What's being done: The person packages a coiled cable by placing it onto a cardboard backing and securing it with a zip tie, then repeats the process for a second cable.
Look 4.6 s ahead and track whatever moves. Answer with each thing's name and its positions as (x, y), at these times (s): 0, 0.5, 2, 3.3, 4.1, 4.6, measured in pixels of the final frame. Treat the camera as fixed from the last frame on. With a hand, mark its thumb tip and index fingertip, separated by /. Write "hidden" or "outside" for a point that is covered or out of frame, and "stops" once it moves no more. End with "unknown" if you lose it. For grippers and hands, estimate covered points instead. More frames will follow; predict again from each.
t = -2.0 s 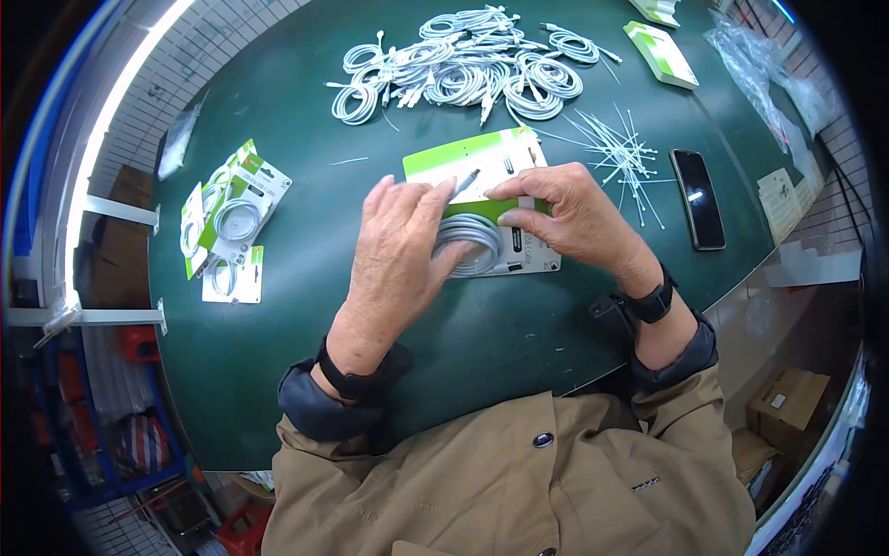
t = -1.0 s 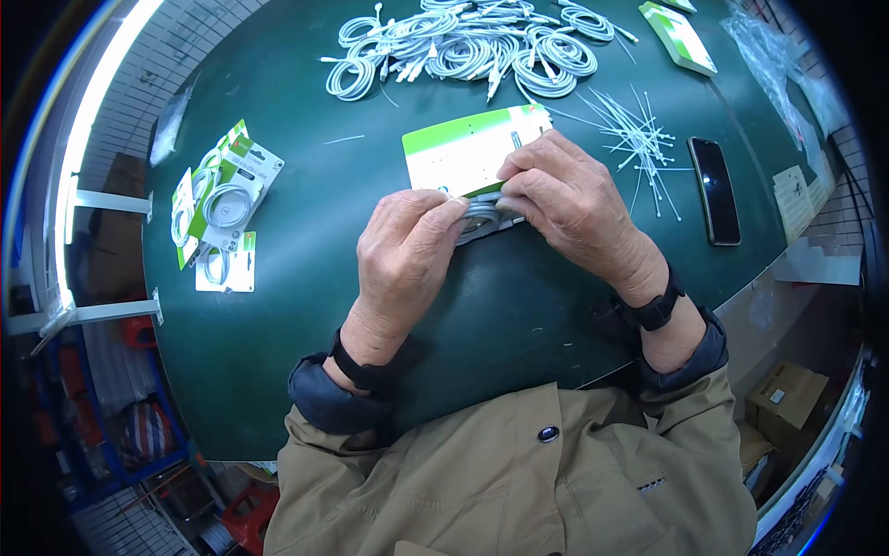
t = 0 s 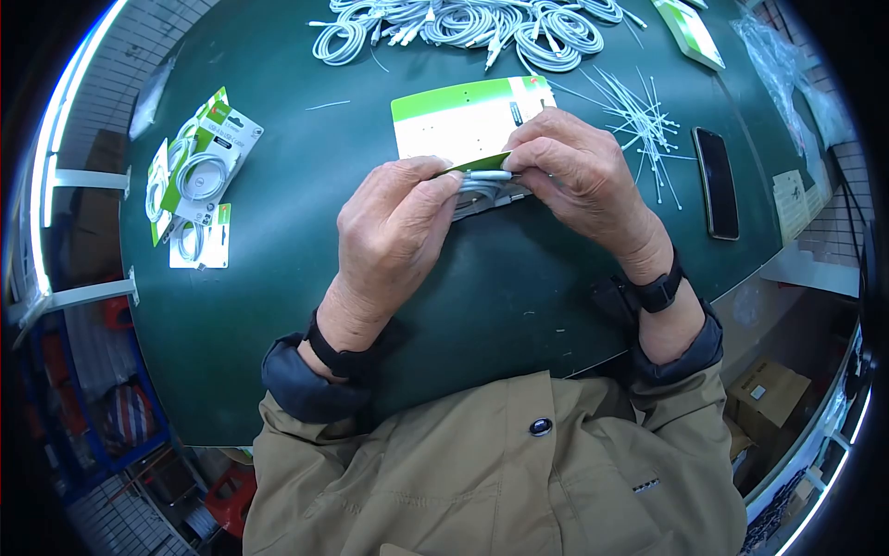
green and white backing card with coiled cable: (482, 186) (479, 183) (523, 218) (531, 225) stops
white zip tie: hidden hidden hidden (569, 122) (526, 139) (513, 154)
left hand: (443, 191)/(451, 178) (448, 184)/(458, 168) (476, 220)/(479, 217) (480, 223)/(486, 222) (488, 231)/(493, 227) (489, 231)/(493, 232)
right hand: (516, 173)/(517, 165) (513, 173)/(515, 163) (588, 103)/(591, 90) (569, 96)/(547, 87) (526, 122)/(516, 122) (507, 148)/(502, 150)

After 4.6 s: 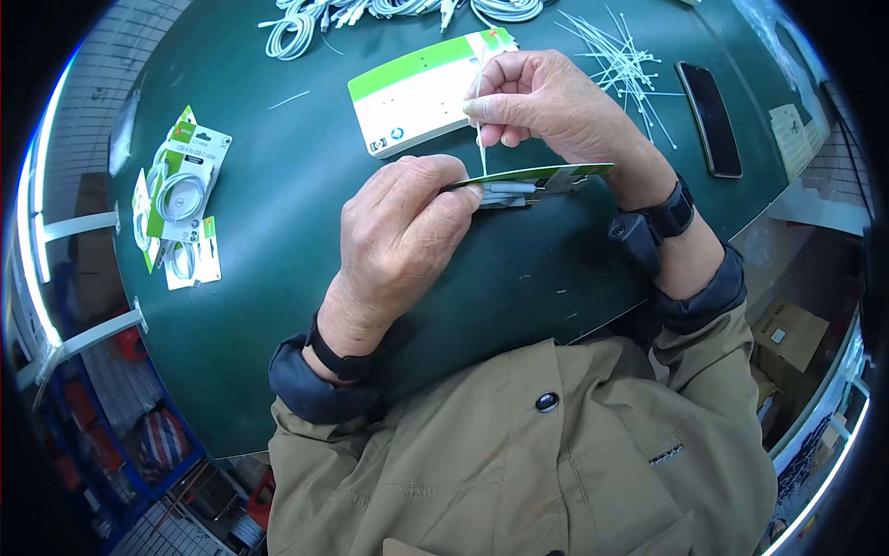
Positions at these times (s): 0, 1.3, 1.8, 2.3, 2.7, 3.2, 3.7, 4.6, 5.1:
green and white backing card with coiled cable: (508, 189) (510, 188) (518, 191) (521, 190) (490, 206) (462, 204) (476, 210) (485, 217) (483, 211)
white zip tie: (478, 111) (476, 126) (490, 222) (495, 225) (459, 161) (426, 149) (448, 144) (444, 157) (432, 150)
left hand: (463, 196)/(463, 197) (463, 195)/(463, 198) (462, 207)/(471, 201) (467, 206)/(474, 207) (438, 216)/(436, 198) (425, 188)/(429, 170) (437, 198)/(445, 179) (448, 196)/(453, 182) (445, 193)/(449, 172)
right hand: (469, 106)/(466, 110) (468, 129)/(474, 132) (475, 167)/(460, 170) (478, 169)/(458, 168) (500, 72)/(483, 61) (460, 174)/(447, 149) (453, 160)/(448, 133) (435, 143)/(438, 134) (434, 150)/(426, 139)

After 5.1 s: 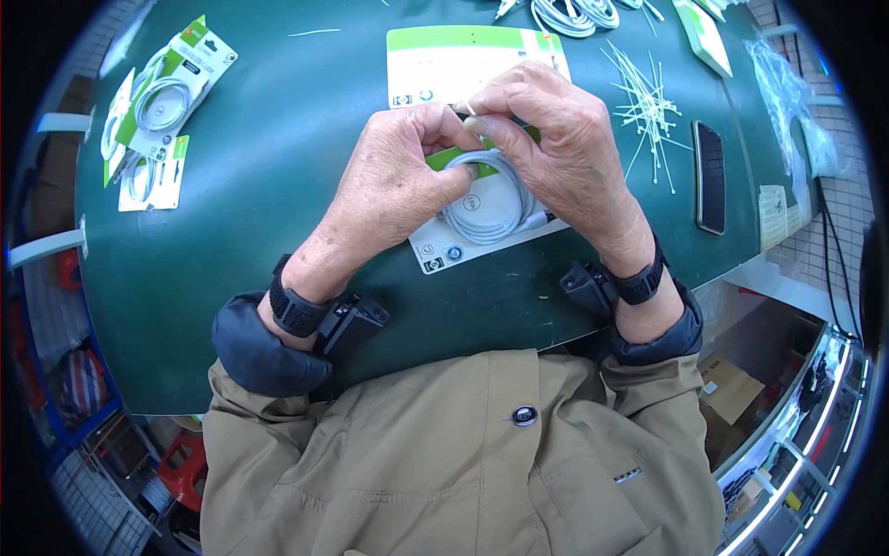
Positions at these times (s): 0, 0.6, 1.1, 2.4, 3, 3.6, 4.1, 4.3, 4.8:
green and white backing card with coiled cable: (493, 199) (485, 183) (482, 177) (470, 179) (479, 186) (519, 188) (532, 220) (525, 227) (522, 220)
white zip tie: (475, 120) (498, 181) (499, 197) (484, 153) (473, 154) (483, 170) (497, 155) stops
left hand: (459, 170)/(470, 150) (465, 154)/(469, 137) (455, 150)/(468, 137) (433, 150)/(464, 127) (439, 159)/(463, 144) (439, 173)/(478, 148) (455, 201)/(496, 189) (464, 215)/(521, 185) (485, 223)/(508, 191)
right hand: (477, 120)/(474, 107) (503, 185)/(486, 165) (503, 196)/(486, 173) (501, 174)/(509, 176) (488, 173)/(484, 168) (551, 115)/(516, 118) (498, 142)/(493, 153) (505, 125)/(502, 139) (498, 121)/(498, 136)

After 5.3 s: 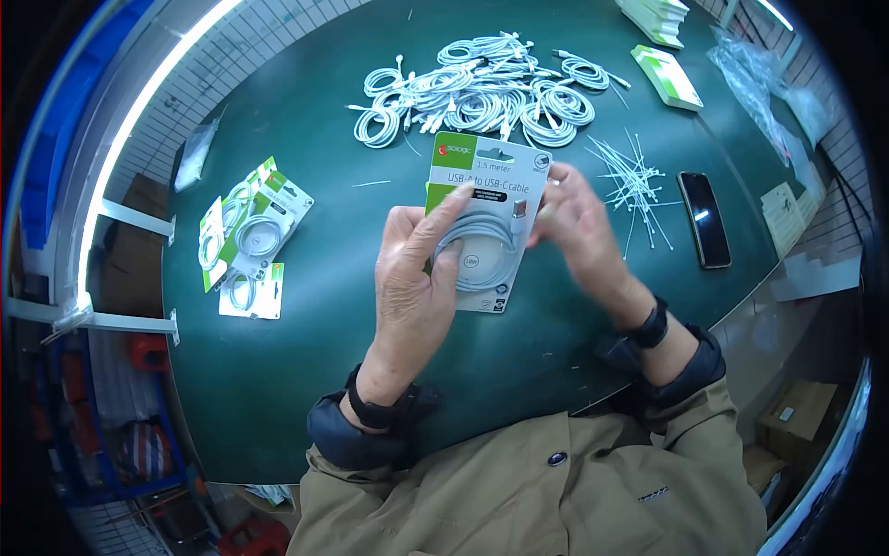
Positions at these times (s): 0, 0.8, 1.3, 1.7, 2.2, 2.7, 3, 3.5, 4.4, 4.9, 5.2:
green and white backing card with coiled cable: (481, 227) (484, 223) (496, 224) (506, 211) (514, 204) (502, 226) (486, 251) (479, 238) (496, 228) (463, 220) (451, 213)
left hand: (449, 249)/(463, 188) (485, 230)/(483, 205) (497, 227)/(492, 206) (492, 212)/(486, 197) (499, 220)/(480, 186) (481, 248)/(468, 209) (468, 232)/(451, 190) (475, 226)/(461, 191) (466, 223)/(464, 204) (424, 198)/(426, 187) (424, 198)/(426, 186)
right hand: (535, 199)/(531, 162) (506, 233)/(504, 202) (511, 225)/(519, 212) (512, 222)/(522, 208) (525, 202)/(535, 196) (521, 226)/(527, 156) (499, 248)/(488, 184) (504, 238)/(507, 164) (518, 234)/(511, 196) (606, 174)/(614, 154) (610, 166)/(609, 158)

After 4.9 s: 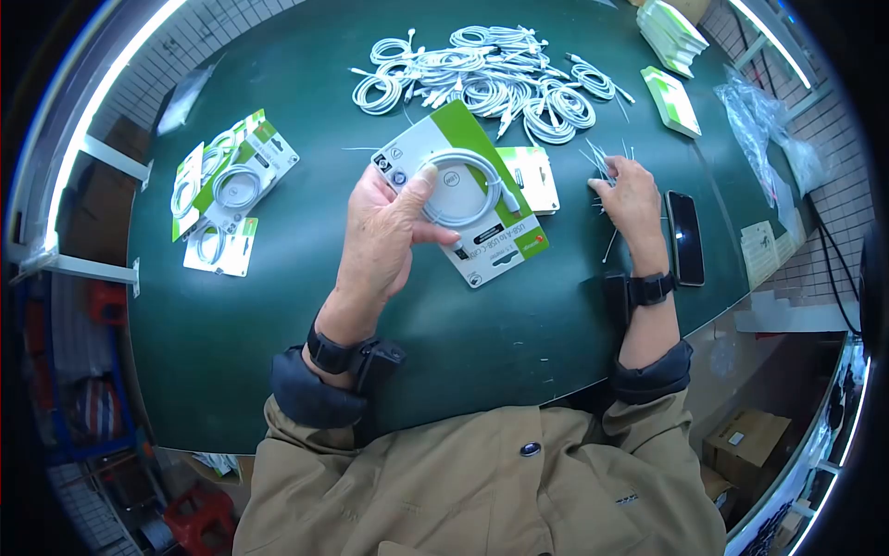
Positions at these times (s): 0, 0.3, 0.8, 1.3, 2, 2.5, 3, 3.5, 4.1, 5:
green and white backing card with coiled cable: (460, 195) (450, 186) (459, 221) (454, 198) (470, 220) (454, 204) (454, 209) stops
white zip tie: hidden hidden (608, 163) (628, 154) (558, 208) (563, 193) (548, 247) (532, 248) (536, 228) (519, 244)
left hand: (426, 166)/(426, 156) (428, 165)/(428, 155) (481, 232)/(471, 207) (464, 211)/(448, 181) (471, 247)/(475, 226) (460, 239)/(450, 219) (472, 244)/(455, 224) (471, 244)/(455, 224) (469, 247)/(458, 230) (472, 252)/(464, 235)
right hand: (598, 179)/(609, 162) (603, 172)/(603, 164) (605, 163)/(606, 160) (630, 141)/(632, 136) (562, 162)/(551, 158) (535, 201)/(528, 186) (496, 239)/(507, 224) (491, 243)/(497, 232) (495, 231)/(501, 218) (487, 249)/(490, 243)

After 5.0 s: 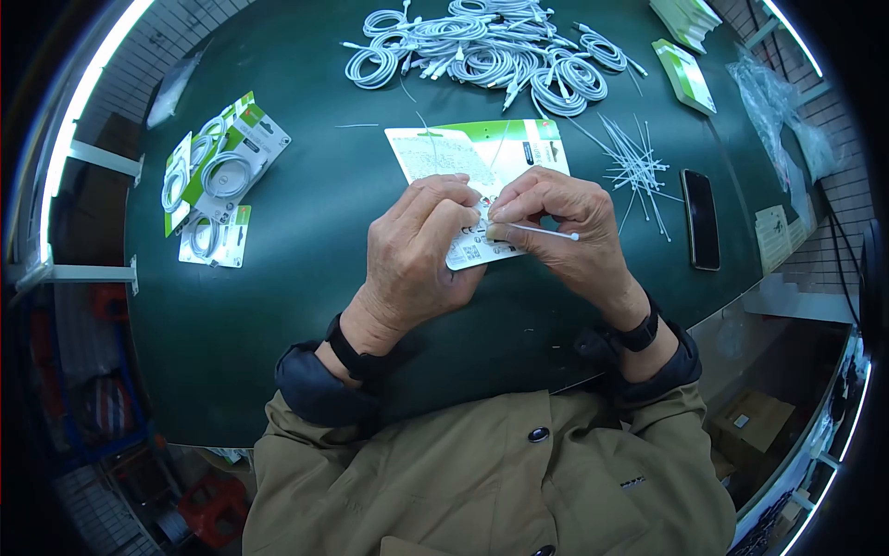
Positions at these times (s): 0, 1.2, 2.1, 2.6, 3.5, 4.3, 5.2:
green and white backing card with coiled cable: (456, 195) (511, 279) (486, 241) (491, 218) (484, 221) (498, 243) (494, 235)
white zip tie: (531, 229) (542, 172) (488, 209) (496, 219) (494, 249) (506, 195) (501, 221)
left hand: (479, 237)/(469, 219) (500, 217)/(499, 223) (475, 198)/(466, 173) (465, 194)/(464, 162) (467, 193)/(466, 158) (491, 212)/(486, 170) (485, 210)/(480, 165)
right hand: (496, 234)/(499, 228) (532, 210)/(519, 216) (501, 224)/(496, 217) (500, 237)/(509, 236) (488, 245)/(489, 240) (525, 201)/(509, 179) (516, 218)/(509, 210)

